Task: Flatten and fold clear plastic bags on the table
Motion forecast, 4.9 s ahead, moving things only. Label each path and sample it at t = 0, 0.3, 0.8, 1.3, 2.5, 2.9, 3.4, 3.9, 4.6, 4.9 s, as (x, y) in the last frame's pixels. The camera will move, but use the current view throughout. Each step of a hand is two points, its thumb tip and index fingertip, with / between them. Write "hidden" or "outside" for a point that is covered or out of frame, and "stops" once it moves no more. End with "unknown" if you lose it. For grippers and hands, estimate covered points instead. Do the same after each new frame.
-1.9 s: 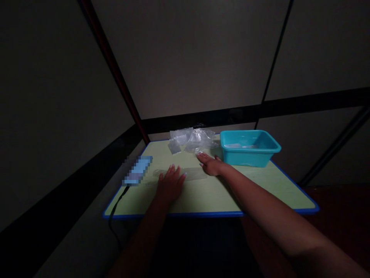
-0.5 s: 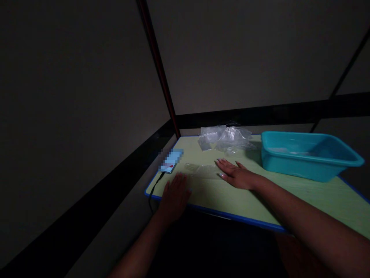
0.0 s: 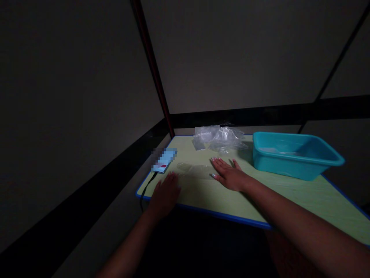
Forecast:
left hand: (178, 187)/(178, 176) (174, 187)/(176, 176) (200, 196)/(198, 179) (217, 178)/(216, 169) (222, 173)/(218, 162) (209, 171)/(206, 162) (198, 166)/(192, 157) (212, 171)/(210, 162) (195, 169)/(189, 159) (193, 166)/(188, 155)
right hand: (213, 175)/(210, 160) (213, 176)/(210, 161) (213, 176)/(210, 162) (215, 177)/(210, 163) (213, 182)/(210, 163) stops

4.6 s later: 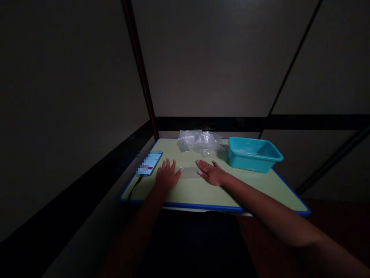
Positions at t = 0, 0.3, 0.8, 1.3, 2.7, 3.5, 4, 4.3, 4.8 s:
left hand: (181, 170)/(174, 161) (179, 167)/(174, 157) (176, 168)/(177, 159) (177, 170)/(176, 162) (186, 173)/(184, 165) (187, 176)/(187, 166) (182, 170)/(173, 160) (191, 179)/(190, 168) (184, 171)/(172, 163)

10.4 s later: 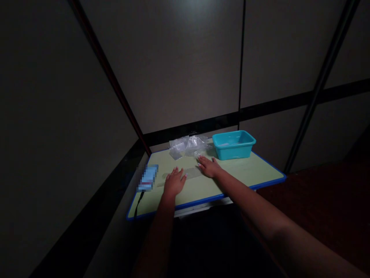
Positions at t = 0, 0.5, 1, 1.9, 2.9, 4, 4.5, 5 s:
left hand: (186, 176)/(183, 170) (178, 172)/(179, 167) (182, 175)/(183, 174) (185, 177)/(183, 169) (189, 180)/(186, 172) stops
right hand: (199, 165)/(197, 157) (204, 158)/(201, 156) (202, 163)/(206, 161) (202, 164)/(204, 163) (202, 164)/(205, 164) (204, 165)/(205, 164) (202, 166)/(203, 167) (207, 156)/(203, 158)

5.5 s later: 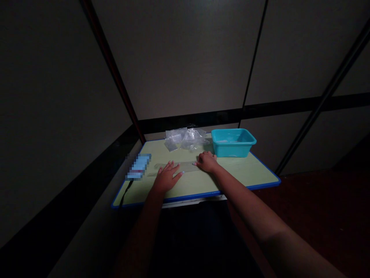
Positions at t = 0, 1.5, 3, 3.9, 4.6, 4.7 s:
right hand: (194, 163)/(199, 162) (193, 161)/(196, 158) (195, 163)/(199, 162) (195, 162)/(196, 160) (195, 157)/(198, 154) (194, 157)/(197, 154)

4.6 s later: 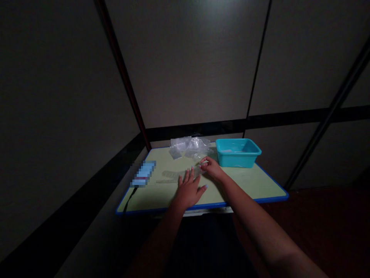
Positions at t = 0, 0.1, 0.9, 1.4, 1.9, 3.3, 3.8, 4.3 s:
clear plastic bag: (185, 175) (185, 174) (189, 174) (187, 172) (185, 174) (190, 180) stops
left hand: (206, 186)/(201, 175) (204, 185)/(201, 174) (170, 176)/(193, 167) (176, 161)/(188, 164) (184, 162)/(182, 159) (194, 196)/(198, 184) (202, 190)/(197, 177) (177, 179)/(174, 173)
right hand: (199, 166)/(202, 163) (198, 166)/(201, 163) (195, 175)/(192, 173) (191, 178)/(194, 178) (190, 179)/(192, 177) (218, 184)/(218, 183) (210, 178)/(204, 170) (204, 183)/(201, 172)

